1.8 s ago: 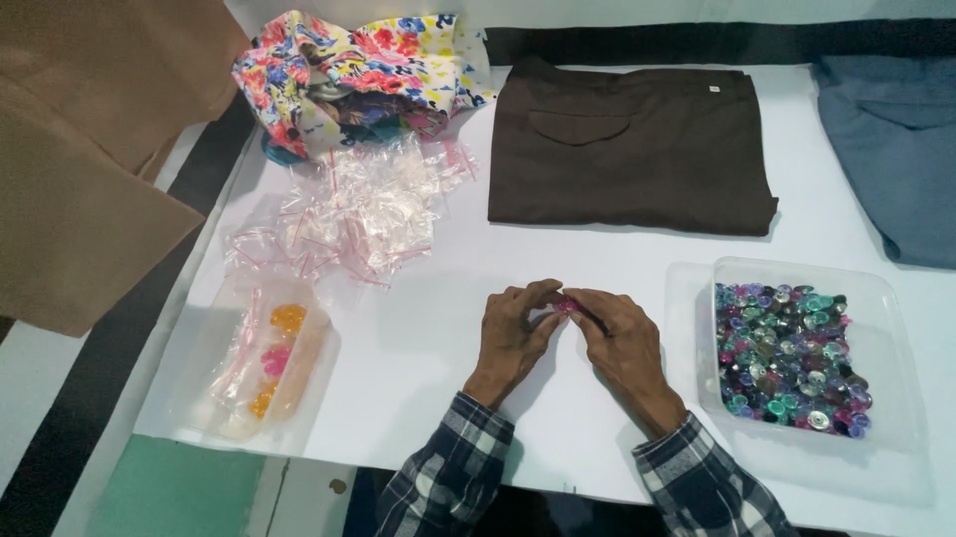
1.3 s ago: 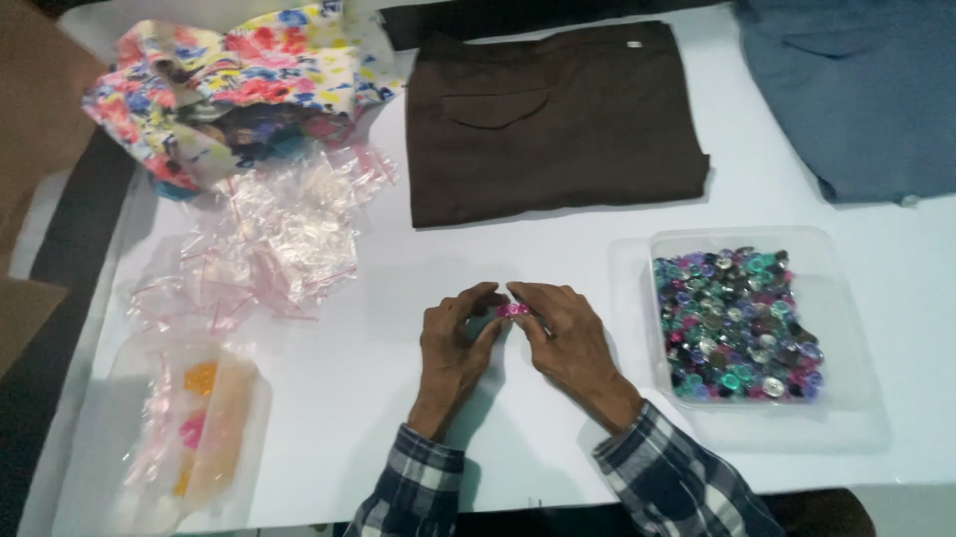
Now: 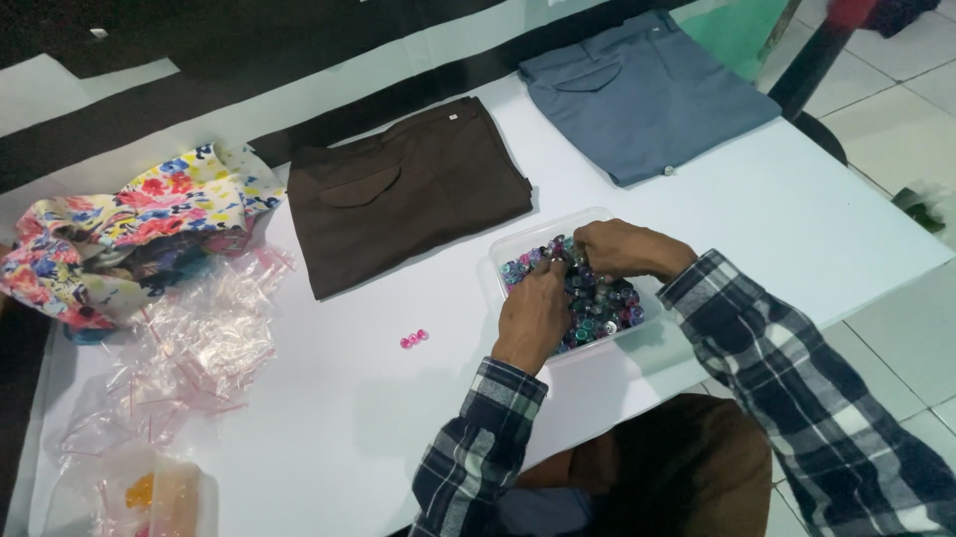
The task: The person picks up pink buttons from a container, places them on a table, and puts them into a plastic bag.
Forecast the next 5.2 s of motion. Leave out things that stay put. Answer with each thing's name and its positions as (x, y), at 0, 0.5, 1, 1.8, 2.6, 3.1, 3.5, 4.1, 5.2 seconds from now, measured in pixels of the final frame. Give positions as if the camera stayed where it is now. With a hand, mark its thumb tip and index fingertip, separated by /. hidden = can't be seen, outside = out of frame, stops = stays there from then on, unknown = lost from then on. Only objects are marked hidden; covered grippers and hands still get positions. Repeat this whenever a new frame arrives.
bunch of pink buttons: hidden hidden hidden hidden (547, 248) (558, 249) (568, 250) (574, 251) (482, 408)
left hand: (559, 303)/(562, 273) (559, 291)/(565, 261) (564, 279)/(581, 254) (565, 256)/(568, 242) (555, 253)/(563, 239) (555, 260)/(567, 247) (565, 261)/(565, 237) (577, 260)/(565, 234) (483, 414)/(466, 395)
right hand: (592, 254)/(584, 259) (590, 257)/(579, 256) (589, 267)/(565, 256) (593, 253)/(574, 240) (603, 245)/(598, 242) (597, 254)/(603, 258) (584, 247)/(575, 232) (580, 257)/(570, 232) (496, 423)/(473, 399)

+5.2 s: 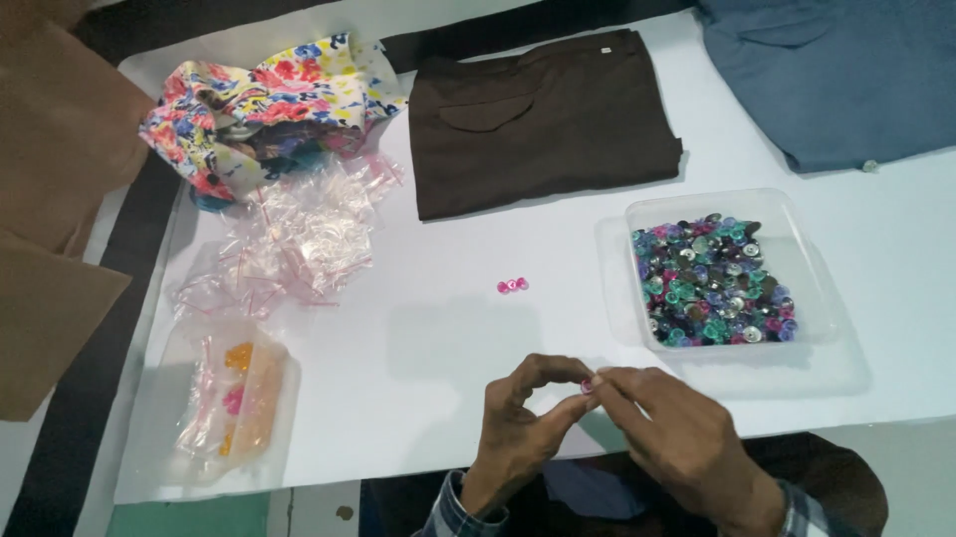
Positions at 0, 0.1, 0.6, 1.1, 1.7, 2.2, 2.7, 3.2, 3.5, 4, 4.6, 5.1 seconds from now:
bunch of pink buttons: (587, 386) (558, 387) (515, 295) stops
left hand: (596, 397)/(583, 370) (565, 396)/(551, 374) (515, 300)/(502, 289) (515, 306)/(501, 291) (510, 305)/(497, 290) (515, 309)/(494, 292) (691, 286)/(705, 276) (680, 273)/(697, 271) (674, 265)/(698, 263) (677, 264)/(687, 258) (678, 260)/(702, 244) (704, 259)/(722, 241)
right hand: (606, 409)/(592, 378) (577, 400)/(562, 375) (522, 299)/(514, 283) (526, 302)/(518, 276) (523, 302)/(524, 273) (530, 318)/(530, 280) (771, 285)/(740, 277) (767, 264)/(749, 260) (781, 278)/(763, 268) (756, 265)/(748, 274) (733, 271)/(720, 256) (739, 238)/(710, 236)

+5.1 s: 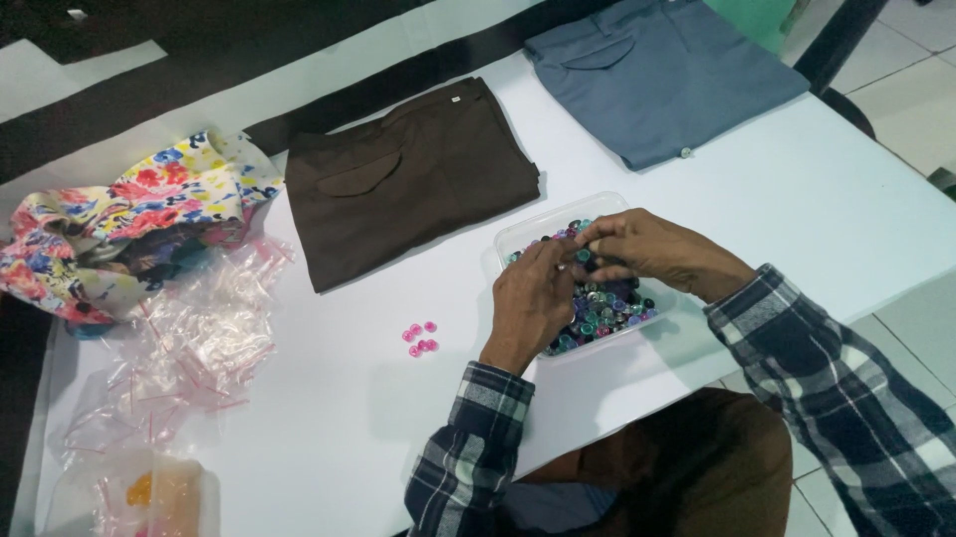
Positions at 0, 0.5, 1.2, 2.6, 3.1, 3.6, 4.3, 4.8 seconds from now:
left hand: (568, 271)/(577, 252) (560, 273)/(569, 250) (568, 282)/(574, 270) (567, 276)/(579, 262) (565, 278)/(577, 264) (567, 276)/(571, 260) (565, 279)/(568, 268) (566, 281)/(568, 269)
right hand: (585, 247)/(566, 250) (597, 238)/(569, 220) (614, 289)/(611, 280) (636, 291)/(623, 289) (604, 264)/(589, 251) (602, 272)/(585, 267) (619, 290)/(613, 282) (606, 260)/(599, 260)

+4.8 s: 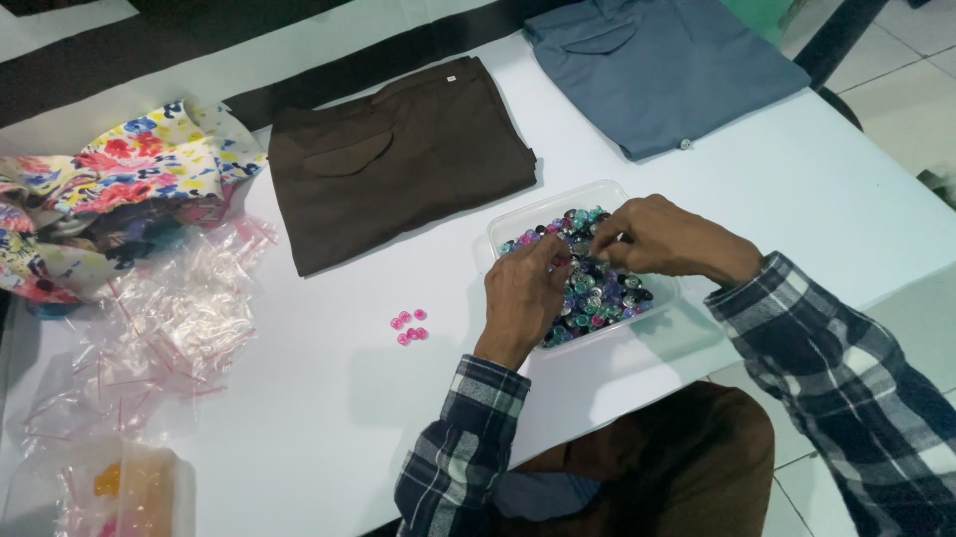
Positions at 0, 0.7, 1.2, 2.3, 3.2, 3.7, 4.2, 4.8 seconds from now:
bunch of pink buttons: (560, 261) (564, 259) (567, 257) hidden (572, 265) (572, 264) (574, 260) (588, 256)
left hand: (562, 272)/(565, 260) (558, 272)/(563, 260) (571, 270)/(574, 245) (570, 271)/(576, 257) (577, 274)/(577, 255) (576, 272)/(575, 252) (578, 267)/(580, 246) (583, 271)/(588, 251)
right hand: (604, 251)/(597, 252) (612, 268)/(613, 266) (598, 256)/(581, 250) (619, 267)/(604, 264) (595, 269)/(584, 247) (592, 272)/(579, 248) (588, 266)/(572, 252) (586, 243)/(575, 258)

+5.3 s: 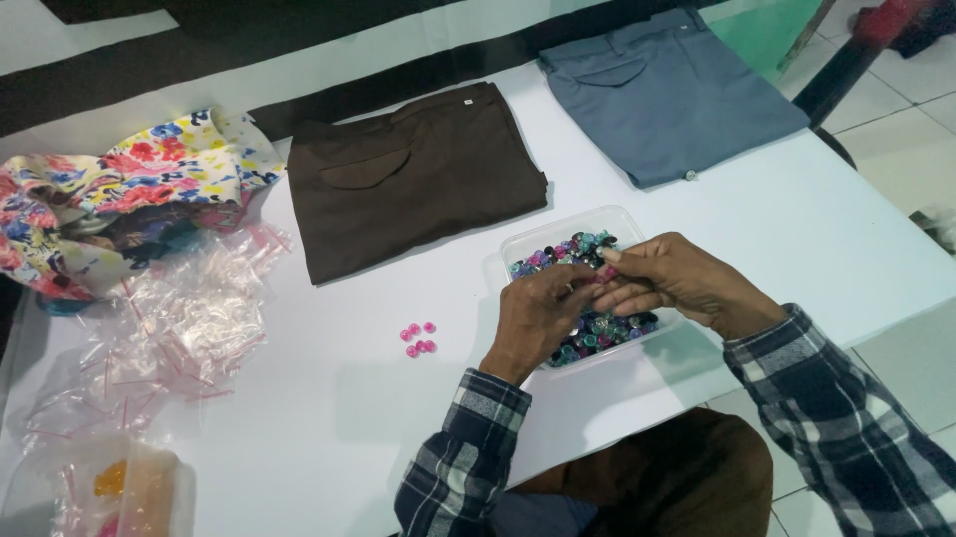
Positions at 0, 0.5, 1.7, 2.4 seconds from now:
bunch of pink buttons: (603, 274) (604, 274) (433, 424) (406, 366)
left hand: (601, 287)/(600, 271) (602, 286)/(602, 266) (434, 424)/(428, 415) (410, 375)/(406, 368)
right hand: (601, 257)/(590, 282) (606, 256)/(593, 279) (441, 430)/(429, 404) (410, 368)/(404, 358)

